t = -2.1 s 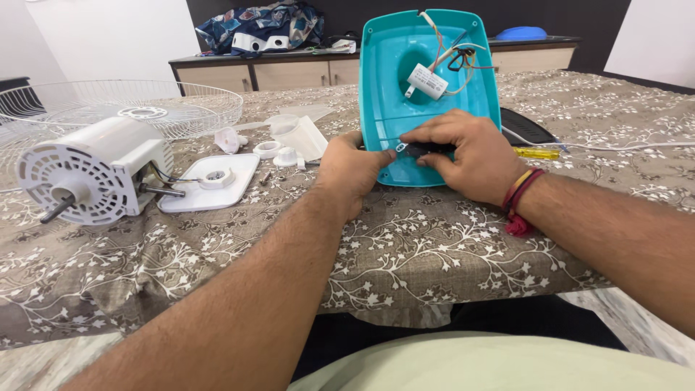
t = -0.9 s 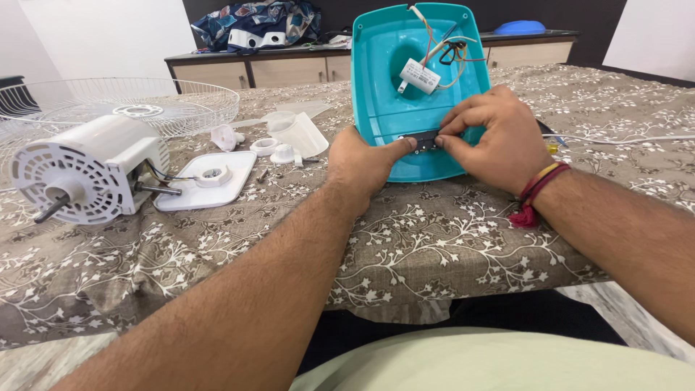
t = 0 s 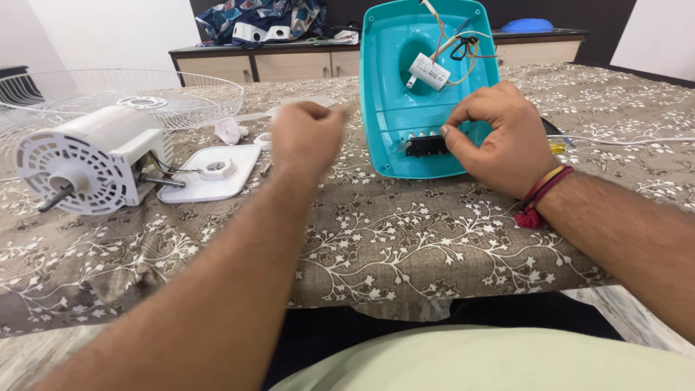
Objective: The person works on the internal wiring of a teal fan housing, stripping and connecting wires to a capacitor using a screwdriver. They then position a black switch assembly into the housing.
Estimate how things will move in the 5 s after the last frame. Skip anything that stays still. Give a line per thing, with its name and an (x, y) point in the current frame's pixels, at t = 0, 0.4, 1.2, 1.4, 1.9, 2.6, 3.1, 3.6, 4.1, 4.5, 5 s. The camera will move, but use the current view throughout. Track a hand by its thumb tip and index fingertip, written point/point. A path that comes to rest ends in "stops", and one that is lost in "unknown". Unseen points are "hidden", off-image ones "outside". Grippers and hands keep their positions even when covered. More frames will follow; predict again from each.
black switch assembly: (431, 144) (433, 146) (435, 144) (436, 140) (428, 137) stops
left hand: (349, 112)/(334, 122) (256, 138)/(256, 136) (287, 102)/(286, 104) (361, 91)/(358, 92) (401, 127)/(396, 130) (392, 123)/(395, 128) (383, 124)/(386, 125) (387, 131)/(387, 135) (387, 133)/(388, 136) (387, 133)/(389, 135) (397, 133)/(395, 130)
right hand: (448, 133)/(453, 131) (434, 161)/(439, 138) (442, 163)/(442, 136) (444, 158)/(441, 133) (435, 156)/(437, 129) (435, 141)/(428, 124) (435, 146)/(427, 130) (436, 146)/(425, 132) (446, 147)/(442, 118) (445, 149)/(436, 120) (460, 138)/(437, 104)

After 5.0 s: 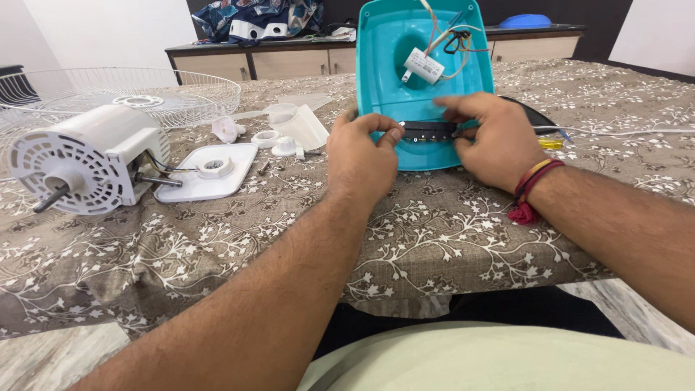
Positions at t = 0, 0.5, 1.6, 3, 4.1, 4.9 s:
teal fan housing: (425, 83) (429, 84) (427, 86) (376, 95) stops
black switch assembly: (429, 131) (432, 131) (434, 130) (373, 141) (380, 136) (379, 142)
left hand: (397, 131)/(396, 129) (389, 129)/(391, 133) (389, 114)/(386, 112) (339, 128)/(339, 131) (339, 131)/(342, 134) (341, 133)/(345, 138)
right hand: (461, 136)/(438, 102) (445, 150)/(441, 115) (452, 142)/(435, 119) (381, 161)/(368, 130) (378, 152)/(374, 127) (377, 159)/(373, 135)

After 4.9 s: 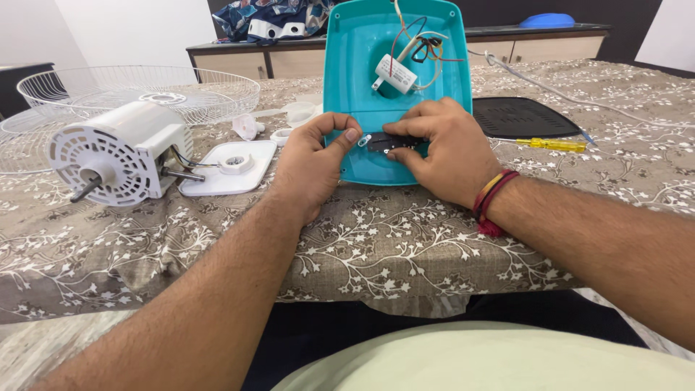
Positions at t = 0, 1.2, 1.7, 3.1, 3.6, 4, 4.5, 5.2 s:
black switch assembly: (395, 141) (396, 140) (400, 138) (413, 134) (408, 133) (400, 133) (412, 134) (405, 130)
left hand: (358, 132)/(361, 137) (364, 135)/(365, 140) (363, 137)/(365, 142) (403, 132)/(398, 125) (413, 150)/(410, 125) (401, 145)/(401, 116) (422, 150)/(425, 124) (415, 141)/(416, 119)
right hand: (393, 158)/(389, 134) (410, 155)/(414, 92) (412, 154)/(422, 94) (430, 153)/(419, 93) (425, 157)/(423, 148) (484, 93)/(482, 89) (448, 136)/(445, 134) (445, 132)/(437, 142)

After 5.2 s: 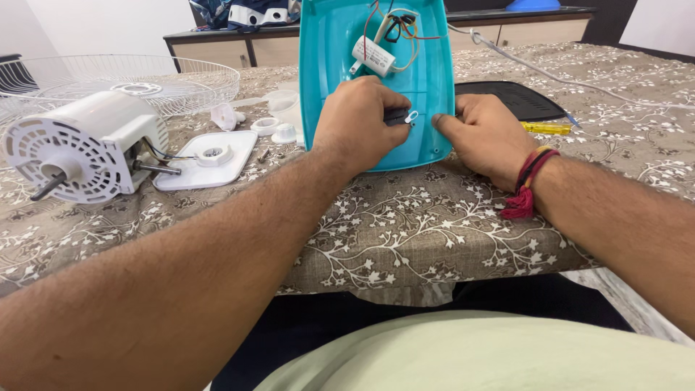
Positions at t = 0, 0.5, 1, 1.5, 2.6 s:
black switch assembly: (393, 116) (395, 127) (393, 124) (390, 124) (385, 128)
left hand: (404, 128)/(404, 105) (404, 137)/(412, 116) (406, 138)/(410, 115) (408, 148)/(407, 86) (363, 143)/(329, 99)

